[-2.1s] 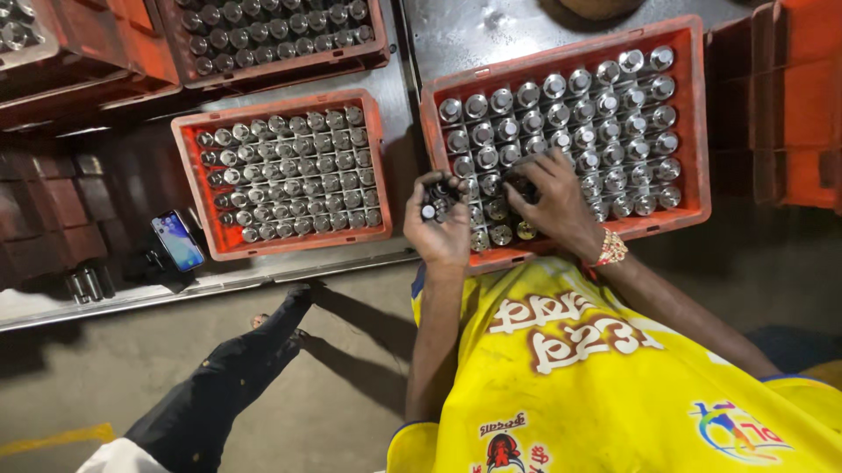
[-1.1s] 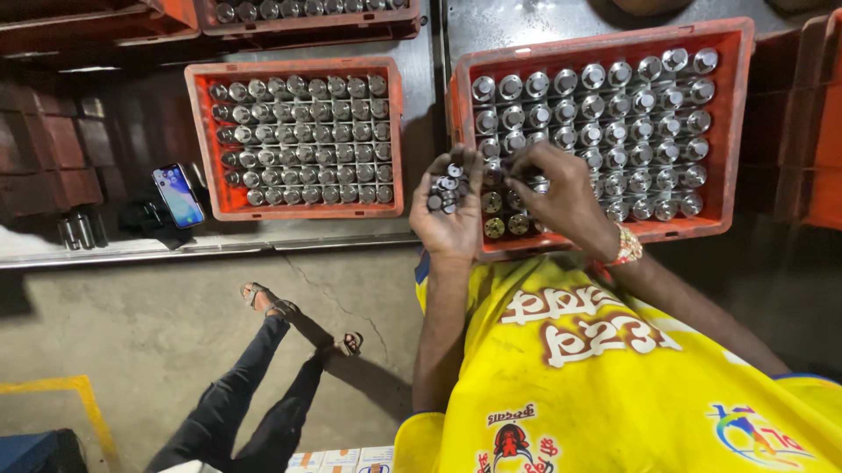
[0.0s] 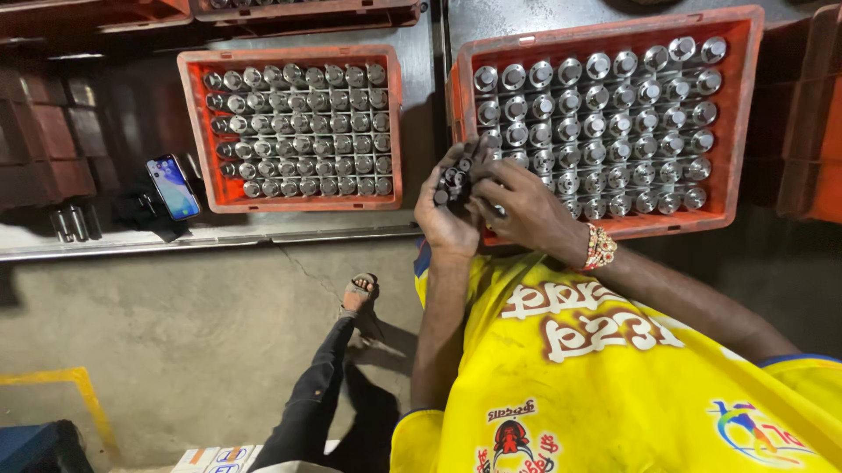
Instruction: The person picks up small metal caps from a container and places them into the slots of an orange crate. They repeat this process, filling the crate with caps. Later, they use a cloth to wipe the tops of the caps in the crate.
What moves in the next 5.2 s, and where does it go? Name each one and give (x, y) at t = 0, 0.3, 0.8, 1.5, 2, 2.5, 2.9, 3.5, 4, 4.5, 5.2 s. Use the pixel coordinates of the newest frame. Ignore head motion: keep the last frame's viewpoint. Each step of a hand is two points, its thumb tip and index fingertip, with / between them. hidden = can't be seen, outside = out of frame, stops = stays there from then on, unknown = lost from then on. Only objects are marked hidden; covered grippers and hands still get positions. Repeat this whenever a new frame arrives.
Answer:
handful of small metal caps: (454, 183) (455, 182) (439, 183) (462, 191) (460, 192) (463, 185) (471, 193) (470, 190) (476, 190) (494, 190) (491, 192)
left hand: (435, 171)/(459, 146) (436, 167)/(460, 142) (422, 168)/(442, 146) (447, 171)/(477, 147) (446, 170)/(474, 150) (448, 167)/(476, 147) (460, 167)/(491, 149) (455, 169)/(485, 155) (469, 164)/(504, 141) (489, 164)/(528, 150) (491, 164)/(527, 152)
right hand: (480, 206)/(477, 189) (492, 205)/(490, 190) (514, 221)/(510, 209) (529, 188)/(536, 179) (537, 200)/(530, 182) (514, 205)/(517, 194) (513, 205)/(514, 192) (550, 215)/(547, 197) (513, 186)/(505, 166) (573, 189)/(581, 175) (539, 198)/(538, 177)

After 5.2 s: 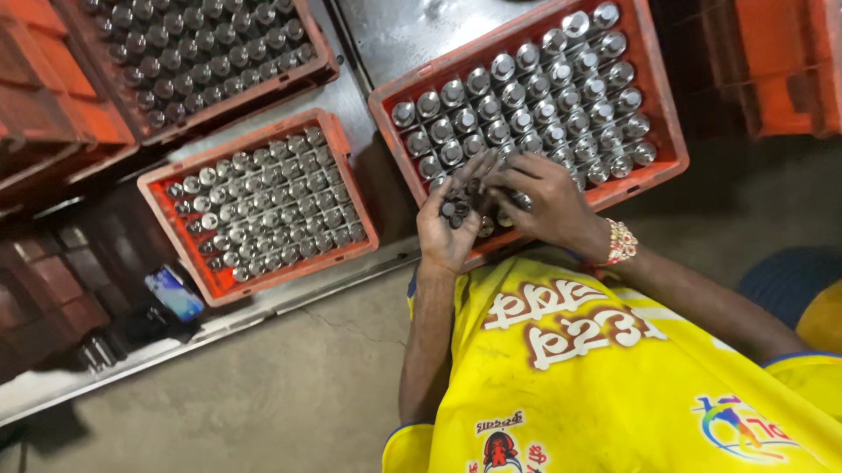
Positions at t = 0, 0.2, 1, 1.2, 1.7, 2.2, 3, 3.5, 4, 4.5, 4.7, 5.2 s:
handful of small metal caps: (458, 205) (459, 211) (467, 205) (467, 206) (466, 203) (447, 207) (446, 212) (428, 189) (431, 200) (450, 200) stops
left hand: (448, 180)/(478, 158) (448, 179)/(470, 164) (458, 177)/(495, 162) (458, 180)/(494, 166) (454, 179)/(477, 166) (437, 176)/(468, 160) (437, 184)/(468, 172) (411, 169)/(427, 161) (412, 179)/(426, 175) (436, 179)/(449, 181) (433, 180)/(447, 181) (438, 173)/(453, 178)
right hand: (502, 199)/(493, 180) (483, 198)/(474, 184) (552, 180)/(559, 166) (548, 190)/(554, 174) (502, 194)/(495, 168) (506, 179)/(508, 160) (549, 189)/(550, 168) (447, 221)/(445, 209) (492, 211)/(487, 195) (610, 142)/(610, 134) (588, 103)/(590, 93) (531, 53)/(536, 37)

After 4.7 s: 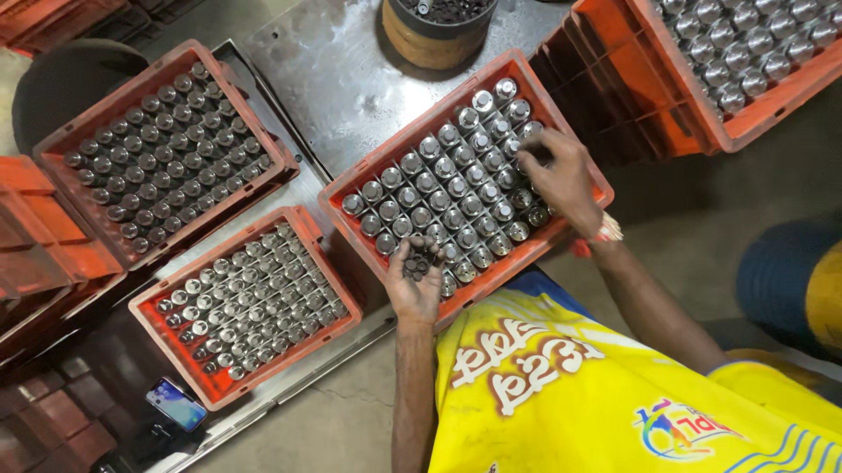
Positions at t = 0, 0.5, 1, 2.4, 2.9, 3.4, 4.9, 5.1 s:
left hand: (401, 245)/(414, 244) (404, 239)/(418, 241) (406, 239)/(421, 242) (414, 242)/(428, 244) (406, 233)/(424, 220) (405, 238)/(423, 230) (405, 235)/(429, 210) (404, 237)/(430, 215)
right hand: (521, 153)/(521, 144) (461, 122)/(462, 108) (470, 123)/(455, 109) (543, 198)/(545, 195) (437, 260)/(436, 245) (529, 197)/(540, 183) (437, 246)/(434, 229) (465, 245)/(464, 231)

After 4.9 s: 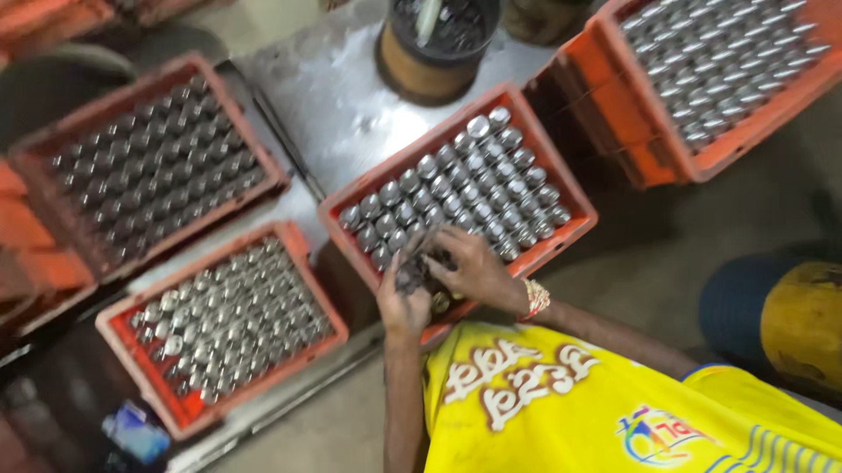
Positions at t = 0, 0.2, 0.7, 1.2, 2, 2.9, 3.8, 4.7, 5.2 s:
handful of small metal caps: (410, 275) (410, 275) (413, 276) (410, 278) (420, 288) (419, 284) (422, 288) (429, 286) (428, 283)
left hand: (395, 254)/(419, 231) (395, 256)/(420, 235) (397, 258)/(421, 241) (396, 258)/(423, 238) (407, 261)/(440, 245) (404, 260)/(434, 240) (410, 264)/(434, 254) (420, 260)/(453, 242) (416, 257)/(448, 243)
right hand: (428, 266)/(426, 248) (456, 265)/(456, 252) (561, 203)/(565, 192) (540, 217)/(547, 204) (538, 221)/(533, 207) (541, 235)/(544, 225) (550, 243)/(558, 232) (518, 247)/(524, 238) (492, 260)/(496, 253)

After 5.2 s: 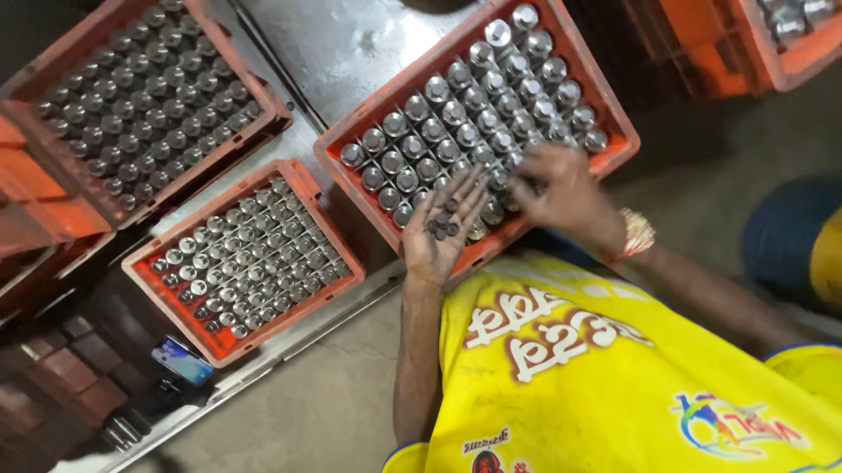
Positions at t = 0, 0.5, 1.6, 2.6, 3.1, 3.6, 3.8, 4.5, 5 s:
handful of small metal caps: (443, 221) (443, 227) (440, 232) (467, 231) (459, 228) (446, 228) stops
left hand: (430, 194)/(465, 176) (430, 196)/(467, 177) (427, 201)/(461, 183) (454, 200)/(486, 191) (450, 194)/(490, 184) (437, 196)/(475, 182) (435, 195)/(474, 181) stops
right hand: (512, 195)/(517, 188) (540, 182)/(547, 171) (544, 195)/(549, 188) (488, 231)/(480, 214) (518, 204)/(513, 191) (535, 197)/(527, 187) (518, 192)/(513, 183) (521, 195)/(519, 181) (508, 227)/(509, 215)

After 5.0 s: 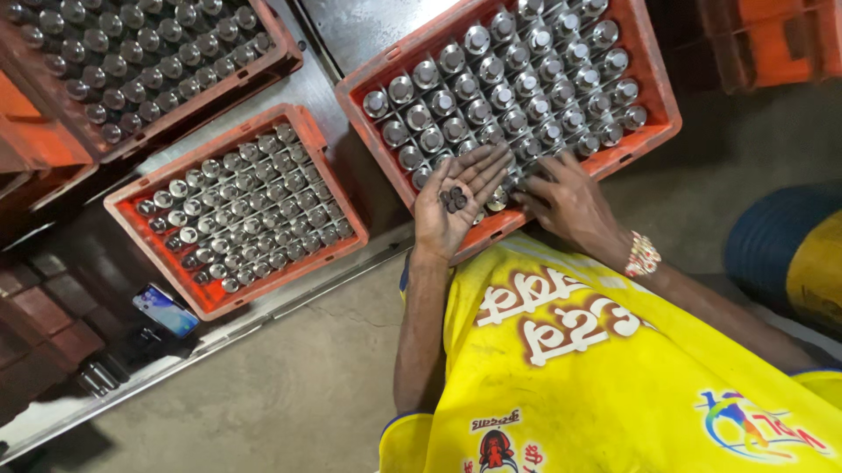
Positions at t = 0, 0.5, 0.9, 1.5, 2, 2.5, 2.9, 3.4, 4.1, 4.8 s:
handful of small metal caps: (453, 200) (452, 198) (458, 193) (438, 201) (446, 203) (408, 220) (410, 218) (431, 208) (397, 200) hidden
left hand: (445, 158)/(487, 150) (440, 156)/(482, 145) (450, 157)/(488, 145) (427, 170)/(464, 156) (425, 163)/(462, 143) (386, 182)/(423, 160) (388, 182)/(419, 162) (399, 184)/(429, 165) (371, 193)/(390, 182) (425, 190)/(389, 162)
right hand: (523, 202)/(526, 190) (470, 211)/(464, 190) (497, 194)/(484, 182) (522, 196)/(512, 186) (473, 190)/(460, 176) (500, 212)/(489, 203) (487, 238)/(482, 223) (460, 222)/(456, 208) (460, 244)/(460, 236) outside

